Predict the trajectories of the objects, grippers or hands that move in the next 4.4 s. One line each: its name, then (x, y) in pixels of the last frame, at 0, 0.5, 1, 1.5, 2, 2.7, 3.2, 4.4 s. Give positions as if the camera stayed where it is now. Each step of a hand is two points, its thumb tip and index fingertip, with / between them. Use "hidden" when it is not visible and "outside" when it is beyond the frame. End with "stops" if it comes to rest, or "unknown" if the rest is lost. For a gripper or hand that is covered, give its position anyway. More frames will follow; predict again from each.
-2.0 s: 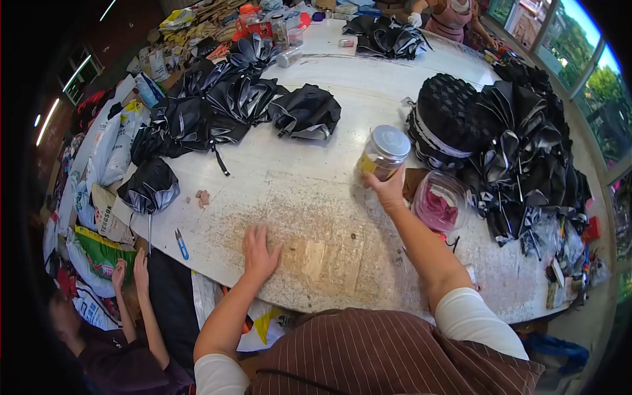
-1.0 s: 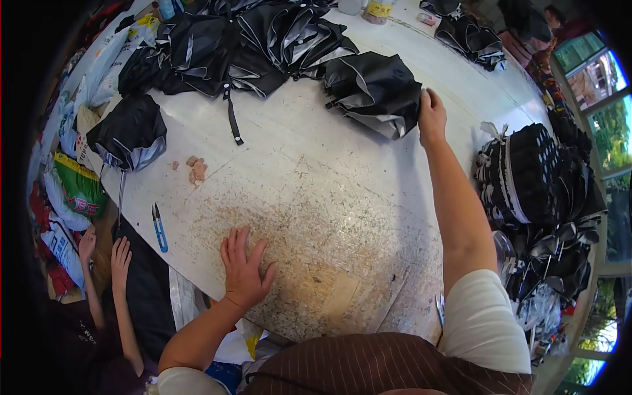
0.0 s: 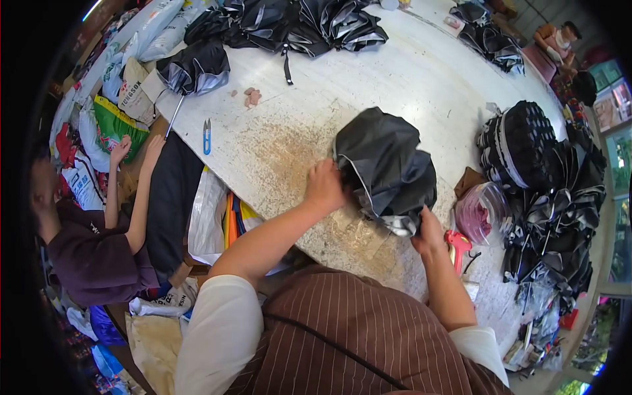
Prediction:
black and silver folding umbrella: (385, 170) (454, 216) (536, 146) (543, 171) hidden hidden (439, 272) (411, 186)
red-handled thread snips: hidden (467, 308) (467, 308) (467, 308) (467, 308) (467, 308) (467, 308) (402, 260)
left hand: (345, 183)/(339, 171) (420, 251)/(404, 250) (366, 263)/(356, 264) (380, 278)/(382, 279) (492, 339)/(491, 341) (396, 384)/(411, 378) (373, 353)/(383, 354) (367, 224)/(378, 218)
right hand: (418, 201)/(406, 199) (442, 228)/(428, 214) (479, 184)/(458, 171) (536, 178)/(521, 165) unknown

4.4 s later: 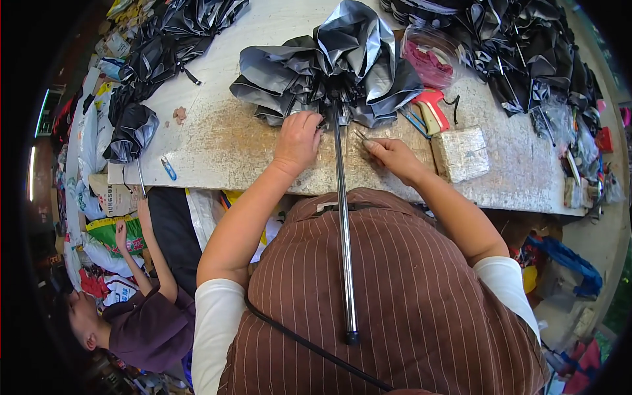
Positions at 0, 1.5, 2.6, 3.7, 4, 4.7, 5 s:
black and silver folding umbrella: (331, 74) (329, 73) (327, 76) (318, 68) (275, 23) (301, 79) (295, 81)
red-handled thread snips: (367, 140) (356, 131) (357, 131) (371, 147) (375, 151) (361, 120) (359, 132)
left hand: (319, 132)/(321, 119) (313, 126)/(314, 123) (307, 124)/(307, 124) (330, 142)/(347, 137) (315, 142)/(328, 140) (305, 162)/(327, 166) (307, 164)/(325, 167)
right hand: (369, 148)/(365, 154) (362, 136)/(363, 136) (354, 140)/(356, 135) (359, 153)/(361, 151) (380, 157)/(381, 155) (361, 125)/(373, 118) (349, 145)/(367, 134)

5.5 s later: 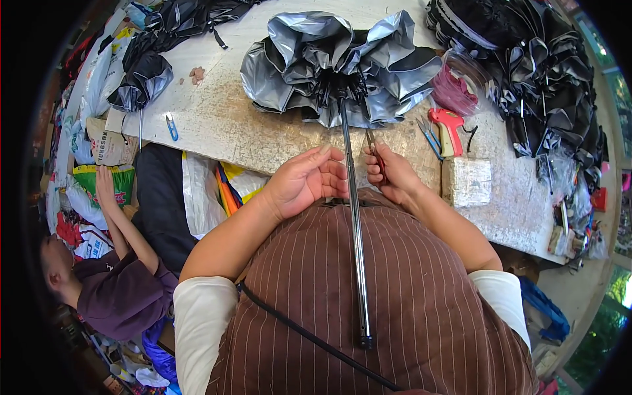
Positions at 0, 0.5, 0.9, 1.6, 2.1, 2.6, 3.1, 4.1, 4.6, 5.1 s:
black and silver folding umbrella: (339, 71) (339, 71) (339, 71) (338, 72) (336, 73) (339, 72) (341, 70) (302, 130) (313, 104) hidden
red-handled thread snips: (376, 156) (372, 158) (373, 155) hidden hidden (319, 129) (339, 151) (416, 146) stops
left hand: (325, 150)/(341, 156) (317, 148)/(331, 153) (310, 142)/(323, 147) (283, 113)/(285, 102) (269, 114)/(268, 108) (284, 112)/(285, 114) (282, 114)/(284, 114) (242, 125)/(229, 95) (224, 171)/(225, 171) (355, 128)/(364, 86)
right hand: (377, 139)/(367, 151) (375, 134)/(364, 145) (377, 133)/(367, 145) (356, 152)/(351, 161) (354, 157)/(353, 167) (316, 139)/(322, 134) (345, 159)/(352, 160) (501, 134)/(506, 113) (445, 67)/(446, 27) unknown

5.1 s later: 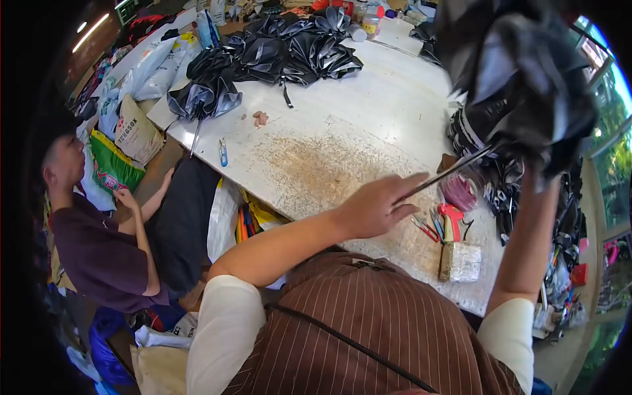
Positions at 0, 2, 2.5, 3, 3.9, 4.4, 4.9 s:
black and silver folding umbrella: (324, 56) (381, 98) (522, 175) (501, 166) hidden hidden (589, 223)
black and silver folding umbrella: hidden (328, 100) (396, 182) stops
left hand: (407, 201)/(417, 175) (370, 121)/(363, 128) (474, 208)/(464, 206) (382, 290)/(381, 288) (564, 296)/(563, 298) (515, 348)/(524, 346) (449, 383)/(468, 379)
right hand: (527, 91)/(522, 71) (506, 168)/(511, 161) (509, 210)/(498, 188) (481, 210)/(469, 199) unknown

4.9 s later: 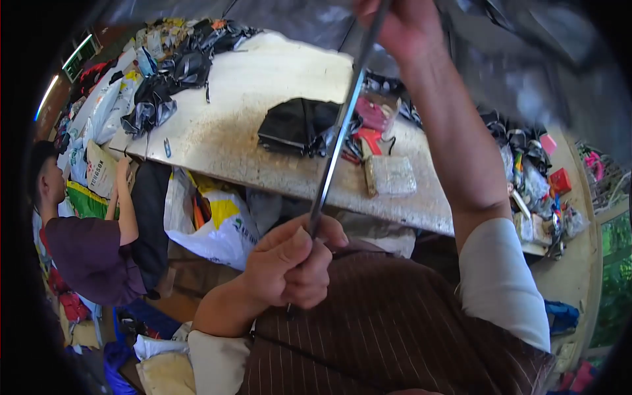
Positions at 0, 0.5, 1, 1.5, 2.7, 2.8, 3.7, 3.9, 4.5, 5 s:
black and silver folding umbrella: (415, 20) (314, 131) (296, 138) (293, 140) (292, 145) stops
red-handled thread snips: hidden hidden hidden (364, 199) (349, 189) (343, 189) (320, 202) (317, 193) (336, 185) (333, 181)
left hand: (301, 226)/(342, 230) (320, 226)/(339, 228) (300, 213)/(305, 214) (300, 162)/(297, 160) (299, 224)/(297, 233) (305, 232)/(302, 242) (309, 246)/(307, 251) (303, 248)/(302, 252) (308, 251)/(306, 255) (310, 256)/(309, 261)
right hand: outside (313, 185)/(311, 198) (345, 167)/(346, 157) (362, 194)/(358, 203) (352, 184)/(346, 192) (347, 187)/(342, 196) (329, 198)/(324, 209) (323, 198)/(324, 205) (336, 192)/(337, 202) (336, 184)/(335, 193)

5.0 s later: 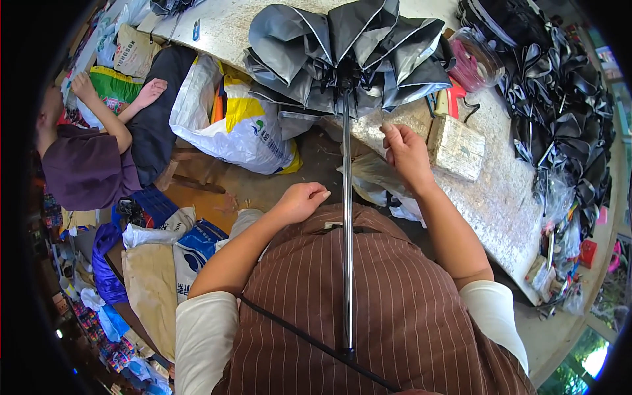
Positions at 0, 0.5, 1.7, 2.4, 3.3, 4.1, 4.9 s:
black and silver folding umbrella: (346, 59) (346, 59) (346, 59) (340, 65) (334, 70) (334, 70) (349, 45)
red-handled thread snips: (385, 126) (382, 121) (333, 140) (331, 156) (302, 127) (298, 138) (393, 143)
left hand: (324, 197)/(321, 200) (325, 199)/(322, 203) (308, 204)/(304, 205) (293, 112)/(292, 111) (304, 179)/(309, 187) unknown
right hand: (387, 128)/(381, 137) (383, 123)/(372, 131) (334, 145)/(330, 148) (336, 165)/(330, 168) (303, 137)/(309, 142) (299, 150)/(304, 154) (391, 155)/(396, 145)

